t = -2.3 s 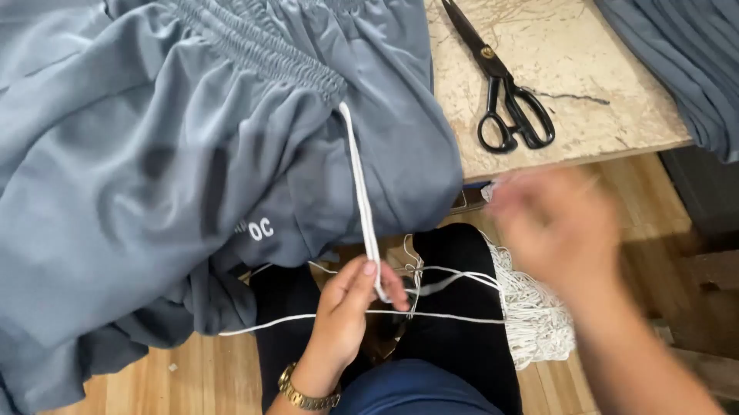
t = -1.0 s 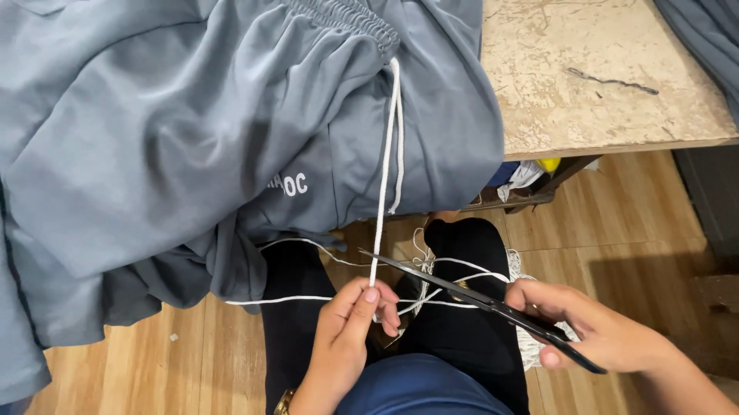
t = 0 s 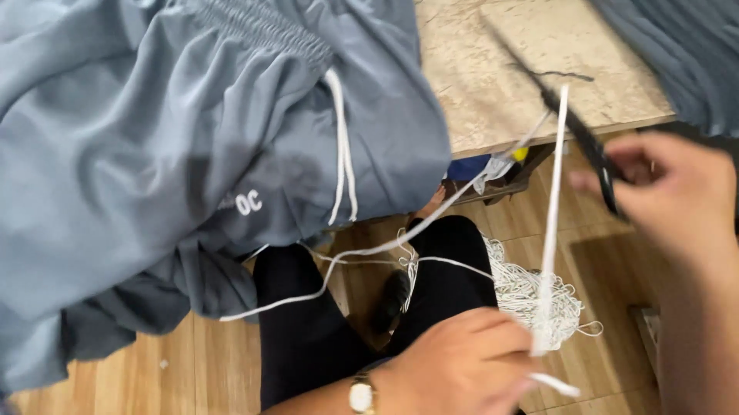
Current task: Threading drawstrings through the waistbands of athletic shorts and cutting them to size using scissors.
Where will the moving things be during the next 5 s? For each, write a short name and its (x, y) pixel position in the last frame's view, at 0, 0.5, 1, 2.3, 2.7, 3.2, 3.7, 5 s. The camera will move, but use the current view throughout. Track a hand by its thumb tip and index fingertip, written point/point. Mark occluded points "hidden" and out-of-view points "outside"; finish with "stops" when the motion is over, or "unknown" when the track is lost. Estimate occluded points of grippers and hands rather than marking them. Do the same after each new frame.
black tailor scissors: (568, 118) (528, 79) (529, 75) (509, 86) stops
white drawstring: (344, 150) (344, 150) (344, 150) (344, 94) (342, 148) (347, 153) (356, 156) (376, 166)
long white cord: (491, 167) (433, 210) (438, 210) (501, 147) stops
left hand: (537, 378)/(534, 371) (259, 336)/(257, 296) (276, 314)/(237, 309) (361, 152)/(382, 133) (372, 194)/(383, 184) (377, 188)/(391, 178) (398, 218)/(411, 203) (422, 246)/(436, 219)
right hand: (568, 181)/(595, 155) (550, 136)/(560, 105) (554, 126)/(550, 103) (448, 213)/(449, 214) (423, 204)/(412, 195) (394, 265)/(414, 226) (414, 248)/(441, 220) (445, 242)/(453, 234)

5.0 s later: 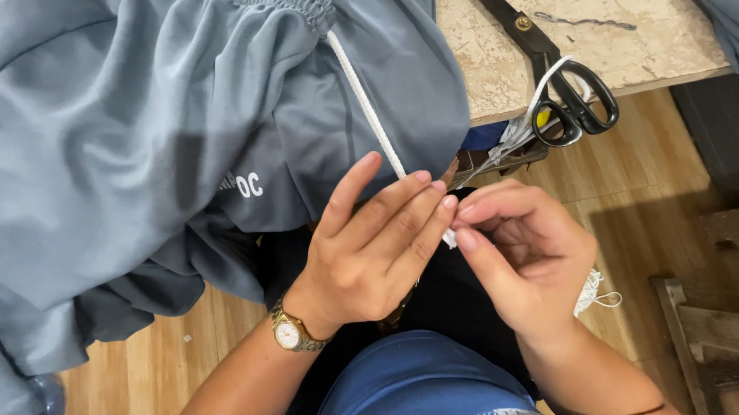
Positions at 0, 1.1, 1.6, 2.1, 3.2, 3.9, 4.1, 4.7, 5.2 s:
white drawstring: (385, 144) (406, 165) (344, 193) (394, 156) (388, 168) (397, 162) (396, 160) (386, 154) (397, 159)
left hand: (437, 234)/(452, 202) (457, 260)/(474, 247) (286, 310)/(318, 293) (288, 235)/(296, 231) (359, 300)/(372, 304) (344, 256)/(333, 255) (328, 245)/(323, 236) (336, 246)/(324, 241) (351, 252)/(357, 237)
right hand: (462, 227)/(471, 217) (353, 127)/(348, 93) (289, 151)/(272, 142) (330, 251)/(301, 235) (338, 299)/(354, 281) (352, 242)/(361, 253) (347, 234)/(347, 240) (345, 240)/(330, 216) (352, 252)/(352, 245)

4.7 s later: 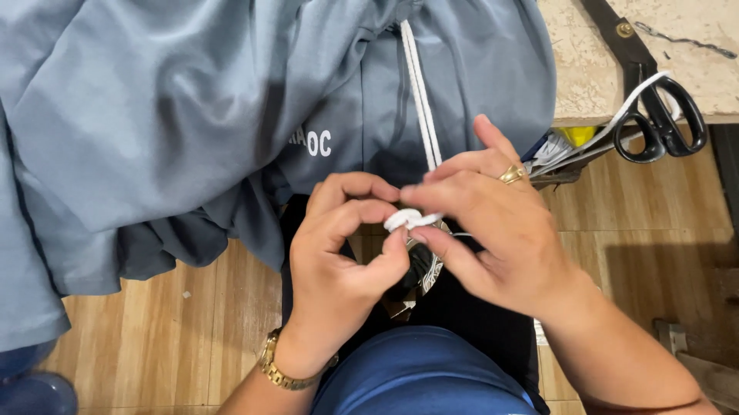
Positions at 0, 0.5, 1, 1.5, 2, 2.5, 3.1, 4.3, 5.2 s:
white drawstring: (432, 150) (442, 158) (457, 138) (436, 128) (411, 148) (417, 119) (411, 130) (416, 151) (420, 154)
left hand: (405, 229)/(397, 222) (418, 238)/(423, 224) (386, 227)/(391, 227) (400, 207)/(403, 190) (348, 209)/(341, 215) (338, 189)/(337, 195) (321, 213)/(318, 236) (357, 217)/(329, 237) (356, 228)/(383, 229)
right hand: (421, 224)/(409, 197) (431, 237)/(427, 230) (439, 208)/(434, 200) (412, 200)/(411, 186) (411, 115)/(417, 95) (430, 45)/(442, 72) (440, 28)/(446, 33) (472, 48)/(449, 46) (443, 153)/(442, 115)

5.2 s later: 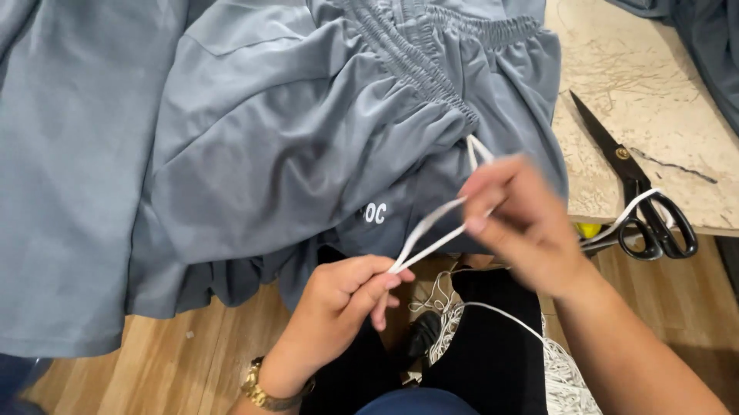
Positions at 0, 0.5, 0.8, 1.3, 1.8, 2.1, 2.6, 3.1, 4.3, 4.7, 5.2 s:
white drawstring: (450, 219) (480, 199) (447, 228) (454, 236) (456, 232) (440, 246) (468, 234) (482, 255) (466, 273) (471, 217) (459, 261)
left hand: (391, 274)/(412, 279) (455, 290)/(439, 303) (409, 268)/(397, 281) (403, 274)/(397, 272) (404, 266)/(414, 226) (399, 265)/(398, 241) (410, 256)/(401, 256) (468, 300)/(462, 303) (479, 327)/(458, 330) (401, 284)/(399, 272) (404, 271)/(396, 265)
right hand: (470, 220)/(471, 192) (441, 231)/(433, 225) (445, 224)/(436, 186) (450, 239)/(442, 218) (464, 217)/(475, 216) (448, 255)/(439, 234) (483, 215)/(481, 185) (497, 200)/(478, 197) (468, 228)/(448, 225) (428, 287)/(421, 282) (443, 266)/(449, 265)

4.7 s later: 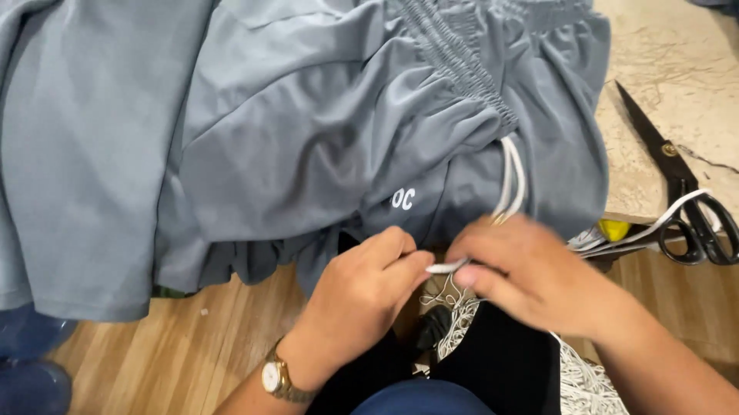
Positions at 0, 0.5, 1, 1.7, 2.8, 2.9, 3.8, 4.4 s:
white drawstring: (506, 207) (490, 252) (489, 238) (505, 214) (488, 254) (500, 212) (491, 235) (502, 219)
left hand: (428, 271)/(426, 259) (432, 258)/(422, 251) (406, 258)/(392, 268) (395, 263)/(418, 236) (427, 269)/(435, 237) (422, 266)/(432, 225) (445, 257)/(436, 264) (404, 256)/(429, 229)
right hand: (457, 275)/(447, 270) (472, 256)/(478, 256) (508, 199)/(501, 176) (451, 275)/(454, 269) (464, 282)/(471, 234) (453, 282)/(462, 266) (541, 189)/(517, 197) (457, 279)/(463, 282)

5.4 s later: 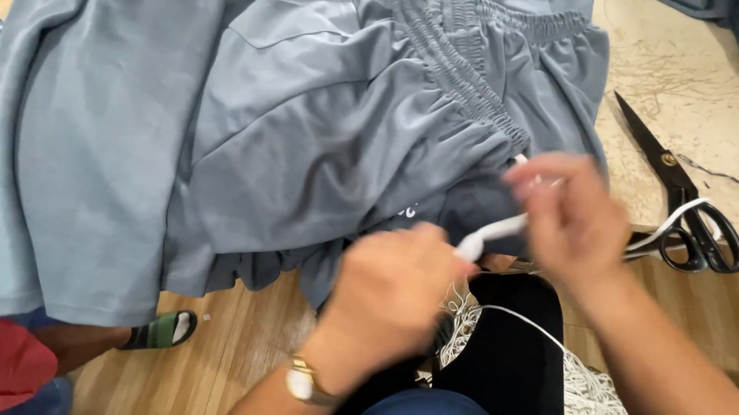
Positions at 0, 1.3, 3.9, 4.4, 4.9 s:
gray athletic shorts: (294, 150) (294, 150) (200, 58) (218, 99) (218, 99)
left hand: (470, 274)/(441, 284) (424, 256)/(414, 243) outside (78, 144)/(77, 154) (307, 290)/(319, 284)
right hand: (529, 186)/(523, 179) (527, 197)/(574, 240) (458, 189)/(462, 187) (492, 176)/(498, 166) outside

